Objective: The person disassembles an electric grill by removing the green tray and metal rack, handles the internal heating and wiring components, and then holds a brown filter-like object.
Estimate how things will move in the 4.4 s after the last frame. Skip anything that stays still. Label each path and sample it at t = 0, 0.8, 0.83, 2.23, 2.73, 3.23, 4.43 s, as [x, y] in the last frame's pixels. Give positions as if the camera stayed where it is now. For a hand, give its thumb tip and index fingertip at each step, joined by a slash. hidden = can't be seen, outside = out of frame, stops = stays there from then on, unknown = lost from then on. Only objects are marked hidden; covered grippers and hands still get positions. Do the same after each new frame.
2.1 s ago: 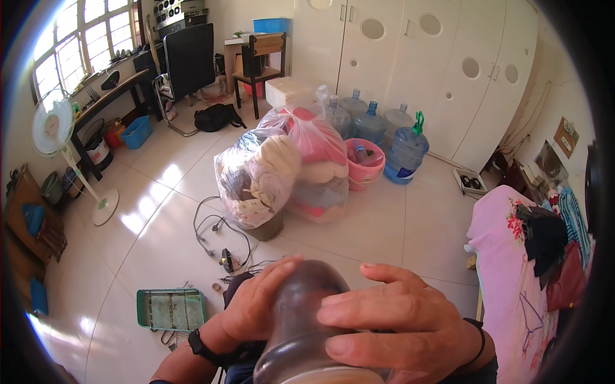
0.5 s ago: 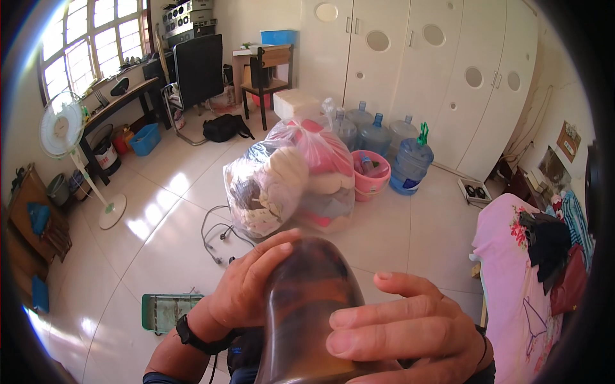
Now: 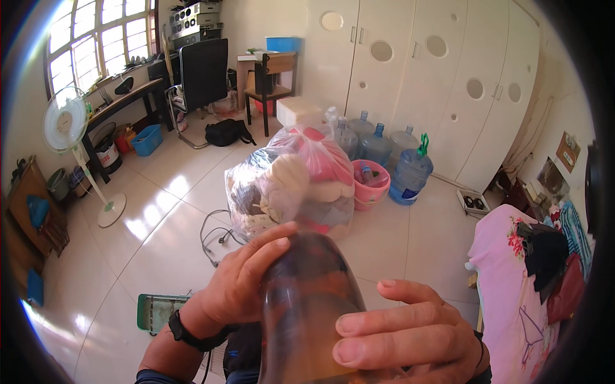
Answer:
brown translucent tea bottle with strainer: [309, 312] [304, 299] [304, 299] [307, 334] [316, 318] [317, 321] [344, 268]
left hand: [291, 283]/[288, 237] [282, 266]/[277, 216] [282, 265]/[277, 215] [301, 323]/[303, 288] [313, 355]/[320, 320] [314, 351]/[321, 315] [273, 296]/[270, 275]
right hand: outside outside outside [329, 360]/[324, 297] [337, 335]/[337, 280] unknown

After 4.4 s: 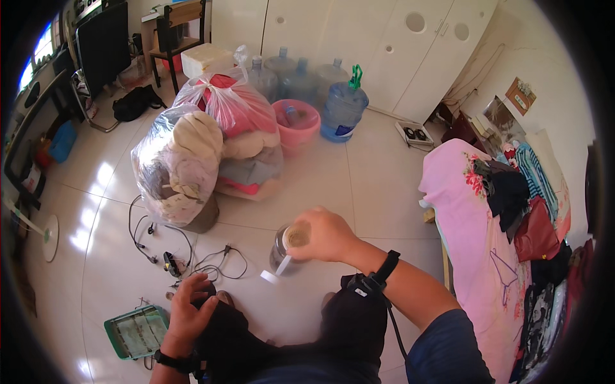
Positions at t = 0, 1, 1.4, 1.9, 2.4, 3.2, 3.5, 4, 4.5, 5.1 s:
brown translucent tea bottle with strainer: [287, 249] [295, 234] [315, 234] [372, 263] [382, 290] [391, 291] hidden hidden hidden hidden
left hand: [216, 298]/[204, 274] [214, 302]/[204, 275] [217, 298]/[206, 271] [220, 300]/[209, 270] [221, 295]/[209, 270] [217, 287]/[203, 264] [163, 287]/[149, 266] [171, 360]/[162, 353] [198, 358]/[189, 354] [207, 379]/[202, 379]
right hand: [292, 250]/[300, 223] [300, 242]/[308, 226] [329, 241]/[335, 226] [382, 268]/[391, 257] [391, 293]/[400, 287] [405, 240]/[412, 228] [315, 345]/[283, 327] outside [195, 241]/[187, 232] [182, 272]/[178, 269]

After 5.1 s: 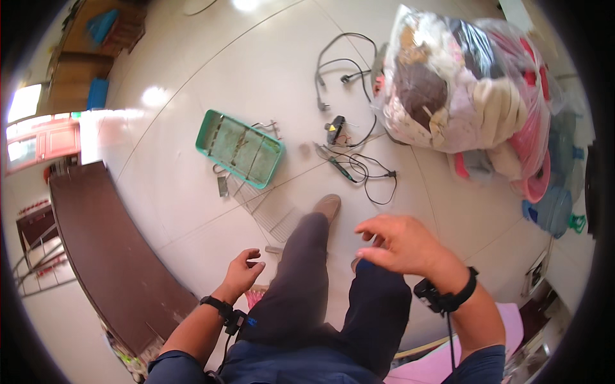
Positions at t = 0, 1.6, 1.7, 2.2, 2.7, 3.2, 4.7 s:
green grill tray: [240, 148] [240, 148] [240, 148] [240, 148] [240, 148] [242, 148] [226, 156]
looped metal heating element: [245, 149] [245, 149] [245, 149] [245, 149] [245, 149] [245, 149] [264, 151]
left hand: [263, 262]/[257, 250] [217, 277]/[213, 265] [194, 270]/[193, 259] [183, 236]/[184, 226] [225, 203]/[226, 197] [250, 188]/[250, 185] [220, 198]/[224, 188]
right hand: [362, 251]/[360, 231] [278, 225]/[293, 215] [276, 209]/[291, 201] [265, 195]/[282, 189] [280, 180]/[301, 176] [292, 174]/[298, 170] [297, 143]/[307, 139]

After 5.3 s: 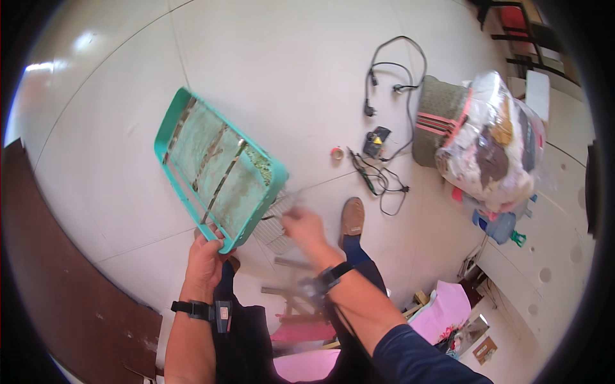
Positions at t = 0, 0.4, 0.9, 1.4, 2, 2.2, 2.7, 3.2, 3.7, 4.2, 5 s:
green grill tray: [219, 168] [236, 208] [256, 216] [259, 227] [187, 312] [133, 339] [164, 301] [311, 234] [306, 248] [272, 290] [283, 298]
looped metal heating element: [268, 171] [280, 210] [289, 236] [290, 226] hidden hidden hidden hidden hidden hidden hidden
left hand: [223, 239]/[224, 219] [237, 270]/[243, 255] [255, 284]/[252, 259] [255, 289]/[251, 267] [251, 325]/[245, 299] [222, 335]/[226, 308] [220, 301]/[221, 284] [245, 249]/[238, 238] [254, 235]/[254, 229] [243, 261]/[238, 250] [243, 255]/[238, 246]
right hand: [285, 215]/[286, 214] [278, 258]/[278, 263] [278, 278]/[278, 282] [283, 279]/[283, 278] [266, 323]/[271, 283] [223, 348]/[239, 289] [319, 284]/[311, 256] [399, 263]/[393, 238] [404, 288]/[398, 253] [393, 331]/[389, 281] [411, 305]/[407, 263]

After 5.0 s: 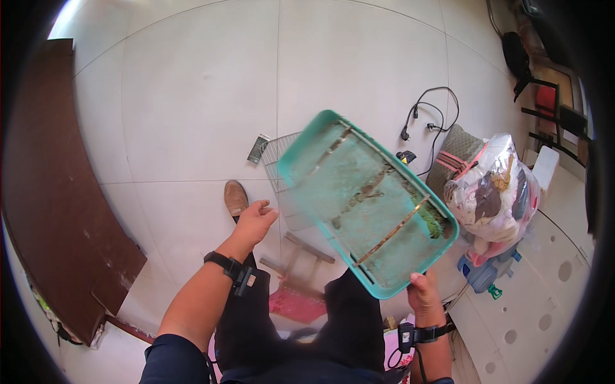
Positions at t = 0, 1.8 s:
green grill tray: [367, 203] [392, 206]
left hand: [277, 209]/[270, 202] [261, 151]/[262, 148]
right hand: [415, 273]/[412, 246] [441, 266]/[441, 250]

